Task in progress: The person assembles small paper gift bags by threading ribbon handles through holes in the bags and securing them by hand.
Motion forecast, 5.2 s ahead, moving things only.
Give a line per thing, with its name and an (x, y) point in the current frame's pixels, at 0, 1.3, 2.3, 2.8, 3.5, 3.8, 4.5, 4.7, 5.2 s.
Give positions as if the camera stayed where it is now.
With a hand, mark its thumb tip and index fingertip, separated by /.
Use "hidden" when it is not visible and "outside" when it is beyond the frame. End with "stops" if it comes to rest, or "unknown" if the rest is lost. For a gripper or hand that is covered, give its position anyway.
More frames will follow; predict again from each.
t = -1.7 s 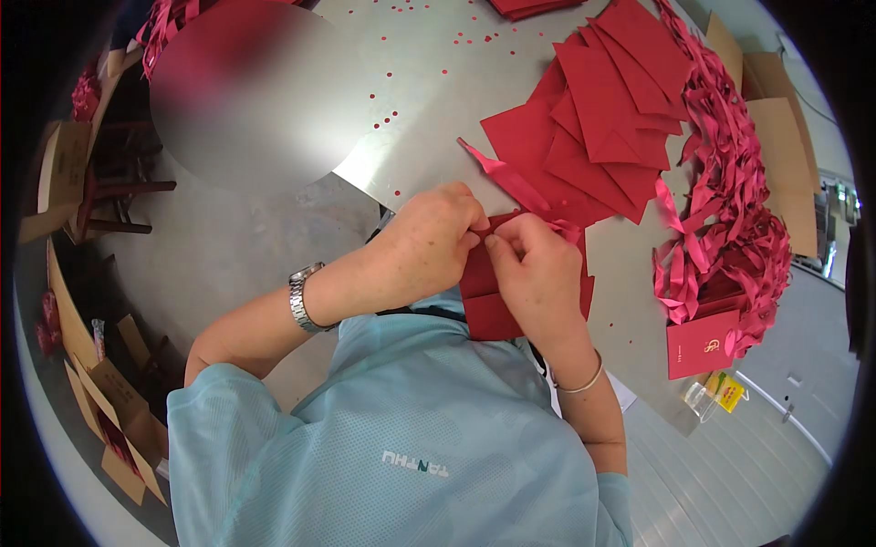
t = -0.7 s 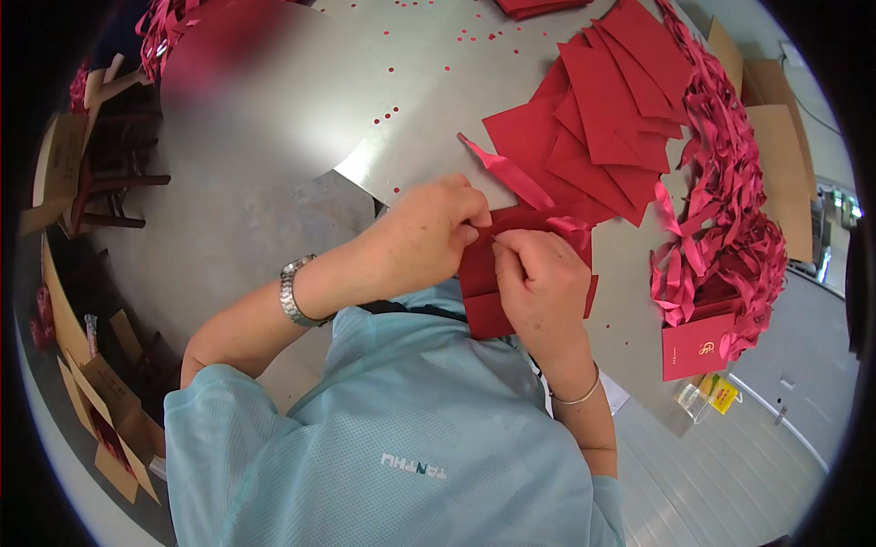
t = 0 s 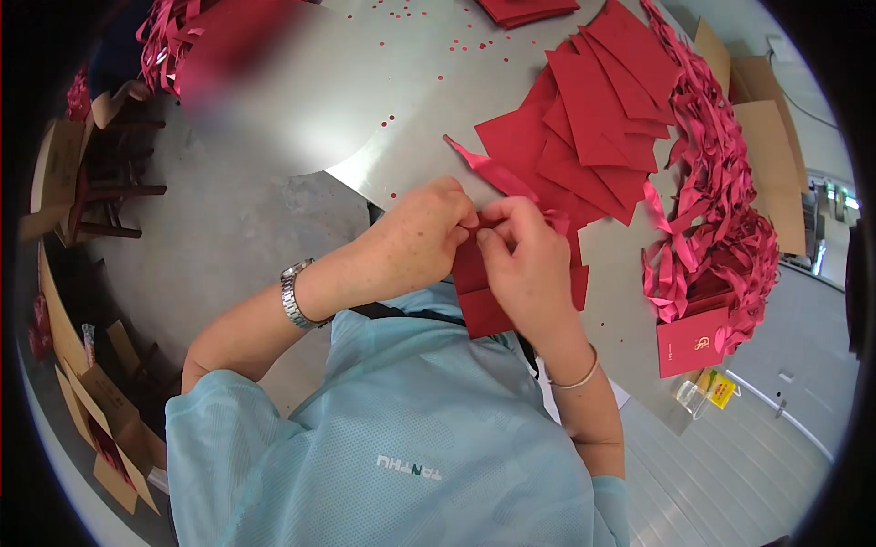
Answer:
red paper gift bag with gold logo: (493, 278) (522, 268) (511, 263) (521, 272) (485, 208) (434, 206) (466, 245) (456, 257) (446, 255)
pink satin ribbon: (517, 189) (511, 271) (500, 225) (511, 223) (494, 95) (401, 104) (465, 152) (484, 157) (477, 150)
pink satin ribbon: (657, 209) (657, 209) (657, 209) (657, 209) (653, 184) (632, 236) (677, 246) (597, 234) (597, 237)
left hand: (458, 230)/(464, 228) (469, 229)/(477, 228) (433, 95)/(446, 81) (468, 240)/(475, 217) (477, 146)/(494, 126) (400, 83)/(418, 64) (466, 196)/(462, 160) (470, 214)/(469, 190) (457, 196)/(465, 195)
right hand: (486, 231)/(493, 218) (567, 281)/(573, 255) (498, 306)/(576, 229) (516, 306)/(577, 237) (659, 204)/(665, 201) (638, 269)/(641, 265) (634, 245)/(637, 233) (502, 238)/(505, 227) (491, 212)/(498, 211)

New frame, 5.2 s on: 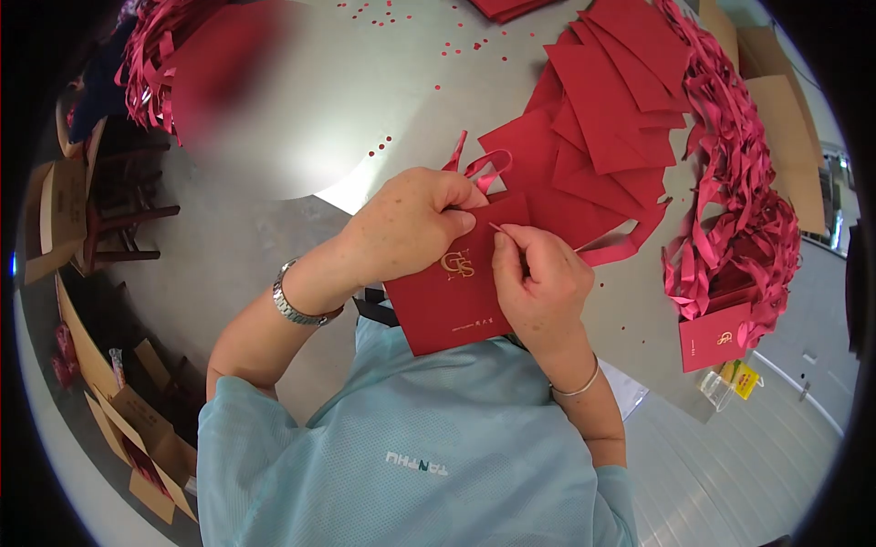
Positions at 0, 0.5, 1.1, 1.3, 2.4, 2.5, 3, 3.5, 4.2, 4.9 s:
red paper gift bag with gold logo: (458, 280) (454, 280) (455, 282) (455, 283) (450, 271) (451, 270) (446, 288) (449, 298) (447, 296) (469, 310)
pink satin ribbon: (482, 167) (479, 169) (479, 169) (475, 166) (471, 151) (472, 150) (462, 170) (478, 176) (386, 221) (473, 213)
pink satin ribbon: (613, 252) (610, 253) (603, 252) (606, 251) (598, 242) (597, 241) (594, 238) (589, 264) (482, 252) (501, 257)
left hand: (465, 219)/(474, 215) (466, 220)/(475, 211) (461, 219)/(472, 219) (459, 215)/(467, 210) (454, 205)/(465, 198) (455, 203)/(464, 197) (441, 212)/(465, 199) (449, 227)/(452, 220) (321, 156)/(339, 125) (415, 279)/(415, 257)
right hand: (501, 235)/(508, 234) (494, 245)/(498, 238) (491, 238)/(500, 238) (493, 236)/(507, 257) (486, 214)/(491, 211) (486, 212)/(492, 216) (484, 225)/(496, 235) (474, 264)/(493, 242) (477, 275)/(496, 248) (513, 282)/(524, 283)

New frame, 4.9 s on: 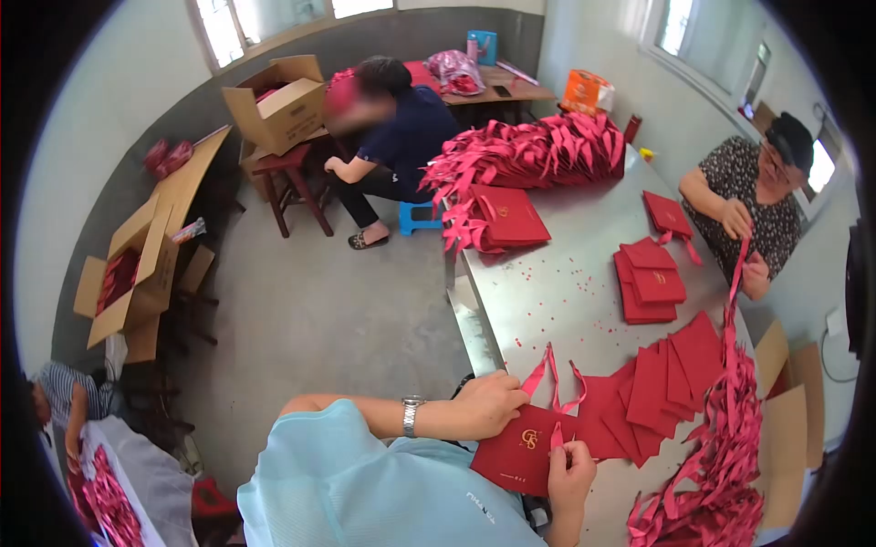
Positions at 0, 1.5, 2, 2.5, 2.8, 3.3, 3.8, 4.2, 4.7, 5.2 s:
red paper gift bag with gold logo: (526, 449) (416, 459) (412, 457) (440, 451) (474, 457) (467, 470) (493, 493) (564, 486) (545, 478) (545, 475)
pink satin ribbon: (564, 402) (407, 397) (401, 400) (431, 385) (482, 393) (503, 415) (524, 435) (601, 451) (584, 443) (584, 443)
pink satin ribbon: (557, 435) (459, 436) (456, 438) (472, 423) (514, 437) (536, 457) (554, 501) (619, 472) (595, 473) (593, 470)
left hand: (516, 413)/(525, 404) (399, 432)/(398, 422) (391, 430)/(389, 422) (399, 418)/(396, 410) (442, 420)/(438, 412) (448, 430)/(448, 419) (499, 467)/(501, 456) (573, 459)/(575, 451) (550, 449)/(557, 448) (551, 449)/(560, 448)

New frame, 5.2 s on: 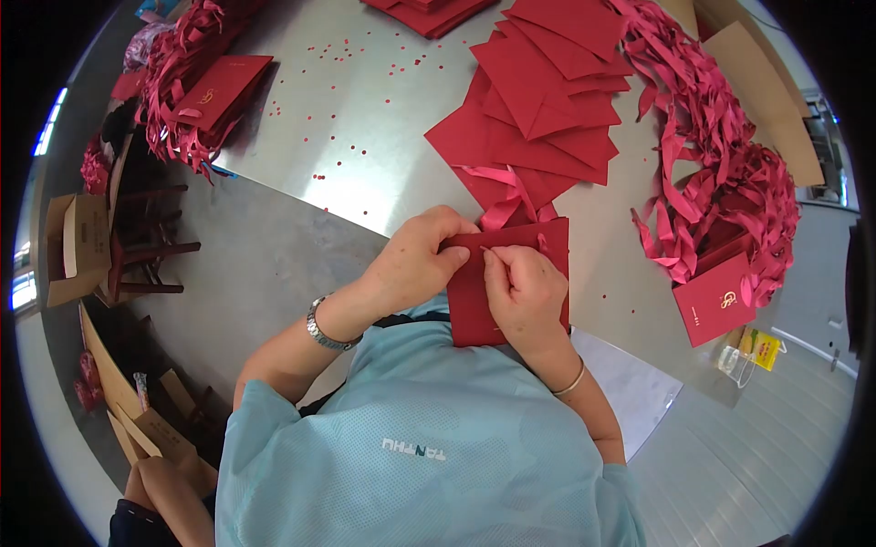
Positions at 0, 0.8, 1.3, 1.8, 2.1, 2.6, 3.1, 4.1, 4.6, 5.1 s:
red paper gift bag with gold logo: (485, 287) (481, 284) (482, 285) (510, 267) (509, 265) (512, 276) (519, 269) (496, 261) (495, 260) (491, 266)
pink satin ribbon: (498, 211) (492, 208) (491, 209) hidden hidden hidden hidden (493, 188) (486, 187) (485, 196)
pink satin ribbon: (539, 238) (538, 236) (537, 236) (527, 252) (533, 258) (542, 263) (535, 264) (520, 268) (516, 262) (511, 276)
left hand: (461, 253)/(474, 240) (459, 246)/(458, 239) (460, 243)/(458, 237) (452, 244)/(456, 236) (459, 239)/(460, 237) (462, 237)/(478, 237) (466, 236)/(478, 236) (442, 207)/(455, 207) (443, 212)/(459, 208) (444, 232)/(449, 236)
right hand: (487, 254)/(496, 257) (479, 247)/(490, 252) (480, 248)/(489, 254) (480, 256)/(488, 257) (482, 266)/(490, 259) (495, 275)/(510, 283) (496, 283)/(508, 286) (496, 289)/(567, 249) (496, 283)/(567, 238) (494, 287)/(561, 241)

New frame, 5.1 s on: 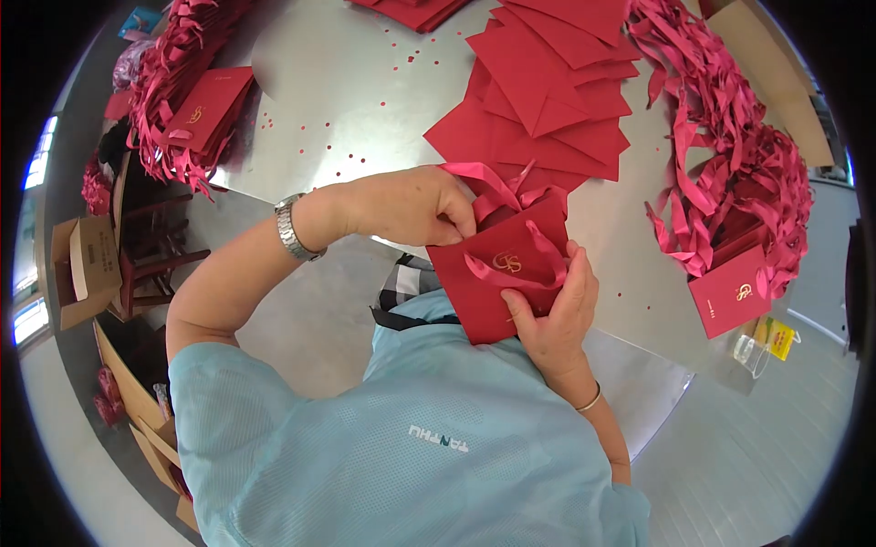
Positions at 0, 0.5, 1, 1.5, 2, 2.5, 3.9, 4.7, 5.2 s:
red paper gift bag with gold logo: (502, 271) (501, 268) (499, 267) (523, 266) (734, 306) (730, 322) (735, 278) (732, 277) (722, 302)
pink satin ribbon: (493, 200) (483, 202) (490, 199) (558, 199) hidden hidden hidden hidden hidden
pink satin ribbon: (523, 280) (488, 255) (493, 230) (514, 247) (759, 300) (748, 301) (755, 255) (751, 261) (741, 280)
left hand: (452, 242)/(458, 245) (415, 189)/(414, 186) (373, 137)/(380, 99) (460, 278)/(444, 252) (565, 293)/(571, 284) (519, 271)/(530, 267) (547, 303)/(549, 301) (537, 303)/(543, 301) (542, 307)/(549, 306)
right hand: (507, 292)/(574, 244) (507, 293)/(572, 245) (509, 291)/(566, 246) (566, 299)/(637, 268) (745, 331)/(755, 331) (745, 345)/(765, 353) (725, 275)/(757, 268) (750, 291)/(770, 315) (746, 303)/(772, 318)

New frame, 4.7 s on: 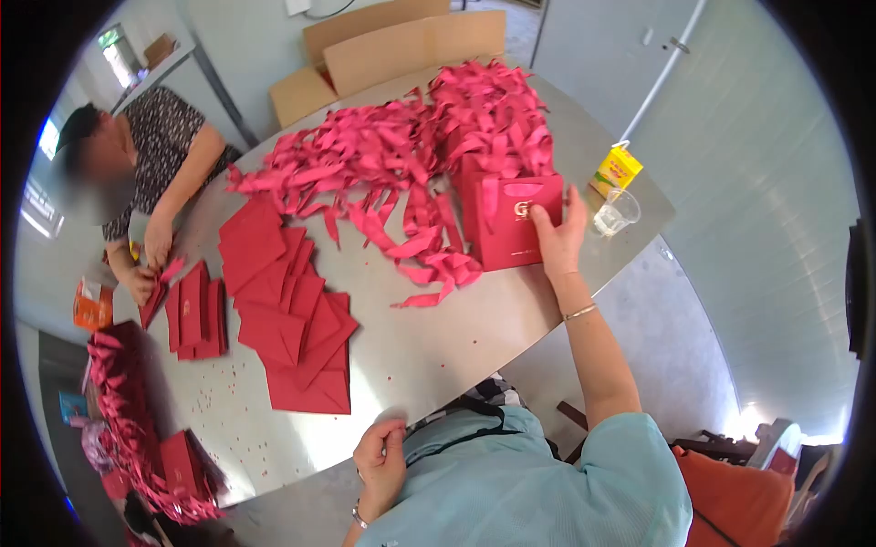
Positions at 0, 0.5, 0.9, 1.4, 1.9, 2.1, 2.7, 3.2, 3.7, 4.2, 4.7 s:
red paper gift bag with gold logo: (519, 222) (519, 254) stops
pink satin ribbon: (517, 189) (518, 218) (511, 220) (511, 220) (511, 220) (511, 220) (511, 220) hidden hidden hidden hidden
pink satin ribbon: (424, 298) (424, 298) (442, 272) (415, 301) (387, 344) (392, 343) (387, 340) (369, 350) (360, 351) (357, 353) (364, 355)
red paper gift bag with gold logo: (271, 332) (271, 332) (271, 332) (281, 333) (311, 416) (332, 404) (333, 424) (350, 432) (355, 430) (360, 439) (361, 450)
left hand: (398, 429)/(398, 424) (398, 430)/(398, 426) (330, 426)/(323, 417) (245, 349)/(245, 340) (305, 444)/(269, 428) (313, 398)/(295, 376) (308, 399)/(314, 392) (324, 414)/(330, 408) (325, 412)/(328, 401) (323, 422)/(324, 406) (328, 419)/(339, 420)
right hand: (533, 209)/(570, 187) (523, 233)/(550, 203) (411, 315)/(412, 307) (387, 357)/(386, 355) (354, 406)/(351, 401) (357, 421)/(356, 415) (357, 412)/(355, 406) (335, 405)/(337, 402) (326, 403)/(331, 402) (326, 406)/(315, 387) (345, 427)/(335, 405)

